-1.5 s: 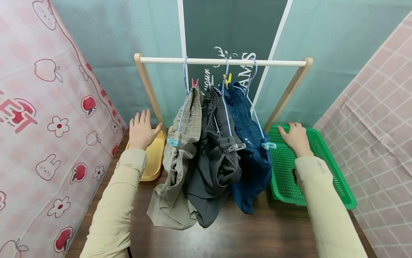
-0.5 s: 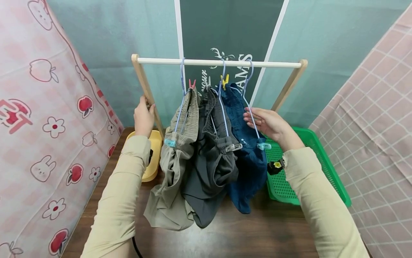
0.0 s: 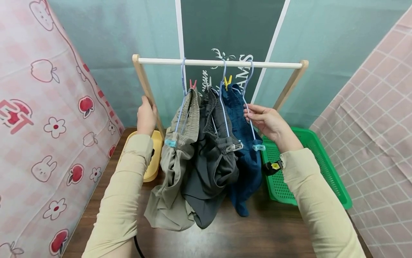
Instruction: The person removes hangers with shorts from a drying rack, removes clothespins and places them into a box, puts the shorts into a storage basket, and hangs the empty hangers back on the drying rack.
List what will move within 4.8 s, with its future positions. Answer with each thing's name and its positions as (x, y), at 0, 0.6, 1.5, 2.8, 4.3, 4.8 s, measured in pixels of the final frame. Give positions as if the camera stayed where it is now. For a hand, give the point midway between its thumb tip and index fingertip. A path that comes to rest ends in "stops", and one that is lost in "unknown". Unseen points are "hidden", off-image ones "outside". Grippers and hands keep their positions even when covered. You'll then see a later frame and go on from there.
dark blue shorts: (245, 152) (243, 134) (246, 134) (271, 141) hidden hidden
light blue wire hanger: (244, 98) (248, 93) (255, 101) (325, 117) hidden hidden
yellow clothespin: (227, 82) (232, 70) (226, 74) (287, 82) hidden hidden
right hand: (251, 107) (252, 106) (266, 113) (335, 117) unknown

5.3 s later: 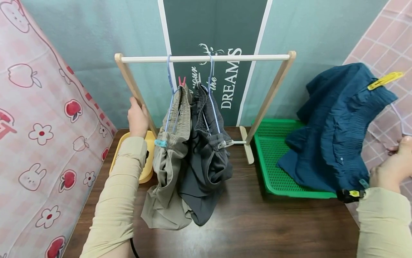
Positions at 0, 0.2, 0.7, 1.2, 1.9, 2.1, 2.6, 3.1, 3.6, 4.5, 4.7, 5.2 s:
dark blue shorts: hidden (326, 133) (310, 138) (304, 142) (297, 147) (295, 149) (295, 152) (293, 154) (288, 162) (293, 167) stops
light blue wire hanger: hidden (394, 136) (372, 136) (361, 137) (346, 138) (339, 140) (333, 137) (321, 139) (301, 142) (307, 148) stops
yellow clothespin: hidden (371, 86) (342, 93) (326, 100) (305, 109) (297, 113) (289, 114) (277, 121) (258, 134) (259, 145) stops
light blue clothespin: hidden (362, 186) (356, 187) hidden hidden hidden (371, 186) (364, 185) (352, 174) (355, 175) stops
left hand: (142, 100) (142, 100) (142, 99) (143, 100) (143, 89) (161, 87) (235, 117) (277, 141) (267, 142) (268, 143) (267, 143) (263, 140)

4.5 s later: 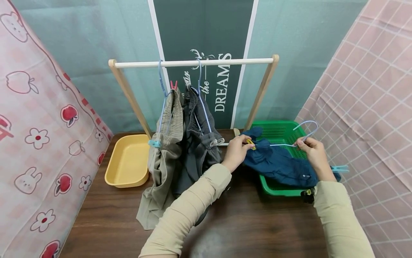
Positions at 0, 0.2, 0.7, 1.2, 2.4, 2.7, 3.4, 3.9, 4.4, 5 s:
dark blue shorts: (283, 164) (284, 164) (282, 164) (284, 163) (287, 154) stops
light blue wire hanger: (295, 145) (296, 145) (298, 145) (304, 142) (321, 135) (321, 135) (330, 136) (333, 137) (322, 136) (318, 137)
yellow clothespin: (250, 144) (252, 145) (253, 144) (254, 137) (260, 107) (246, 91) (179, 67) (131, 72) (102, 101) (127, 149)
light blue clothespin: (340, 168) (340, 168) (341, 169) (345, 173) (354, 179) (356, 180) (364, 185) (365, 186) (359, 185) (356, 184)
left hand: (258, 142) (258, 141) (253, 139) (253, 135) (258, 108) (245, 94) (178, 71) (131, 76) (103, 104) (126, 150)
right hand: (302, 142) (302, 142) (305, 143) (313, 139) (335, 132) (334, 132) (346, 133) (348, 133) (335, 133) (329, 133)

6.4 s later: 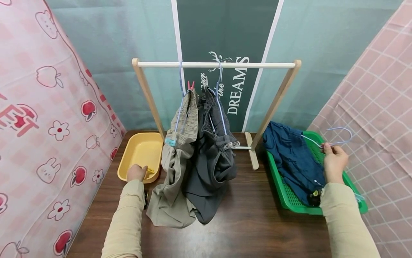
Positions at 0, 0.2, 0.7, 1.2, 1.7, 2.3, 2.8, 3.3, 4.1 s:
dark blue shorts: (294, 161) (295, 160) (294, 160) (297, 159) (291, 160) (296, 155) (301, 154) (299, 158) (295, 166)
light blue wire hanger: (322, 147) (322, 147) (322, 146) (325, 146) (315, 146) (330, 143) (348, 147) (345, 150) (310, 146)
light blue clothespin: (359, 198) (359, 198) (359, 197) hidden hidden hidden hidden hidden (355, 175)
left hand: (146, 172) (146, 173) (140, 160) (136, 125) (142, 111) (175, 99) (230, 121) (264, 143) (267, 149)
right hand: (332, 143) (332, 143) (334, 144) (336, 143) (327, 142) (344, 140) (365, 145) (360, 149) (319, 142)

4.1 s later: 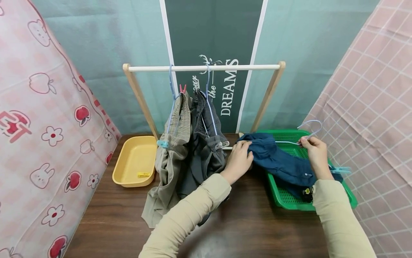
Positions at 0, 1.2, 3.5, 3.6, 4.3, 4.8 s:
dark blue shorts: (285, 163) (288, 167) hidden (309, 166) (306, 169) (300, 166)
light blue wire hanger: (299, 143) (296, 146) hidden (328, 132) (292, 130) (279, 128)
light blue clothespin: (341, 170) (335, 163) hidden (385, 172) (337, 144) (315, 137)
left hand: (257, 147) (252, 150) (250, 146) (250, 146) (261, 145) (277, 145)
right hand: (307, 139) (366, 154) unknown

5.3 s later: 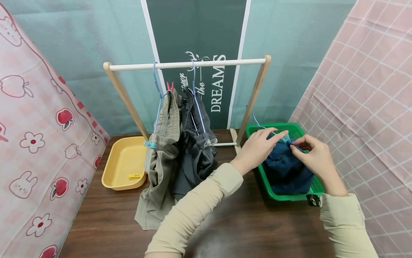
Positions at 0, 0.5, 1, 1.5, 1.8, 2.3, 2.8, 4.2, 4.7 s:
light blue wire hanger: (260, 127) (260, 127) (259, 127) (260, 127) (260, 127) (260, 126) (268, 125) (284, 128) (285, 129)
light blue clothespin: (286, 139) (286, 142) (282, 144) (281, 142) (281, 142) (280, 141) (268, 133) (219, 83) (160, 74)
left hand: (287, 138) (287, 140) (281, 141) (278, 141) (278, 141) (276, 141) (267, 132) (217, 86) (155, 79)
right hand: (299, 146) (297, 148) (296, 150) (296, 150) (295, 149) (298, 147) (310, 140) (330, 149) (328, 149)

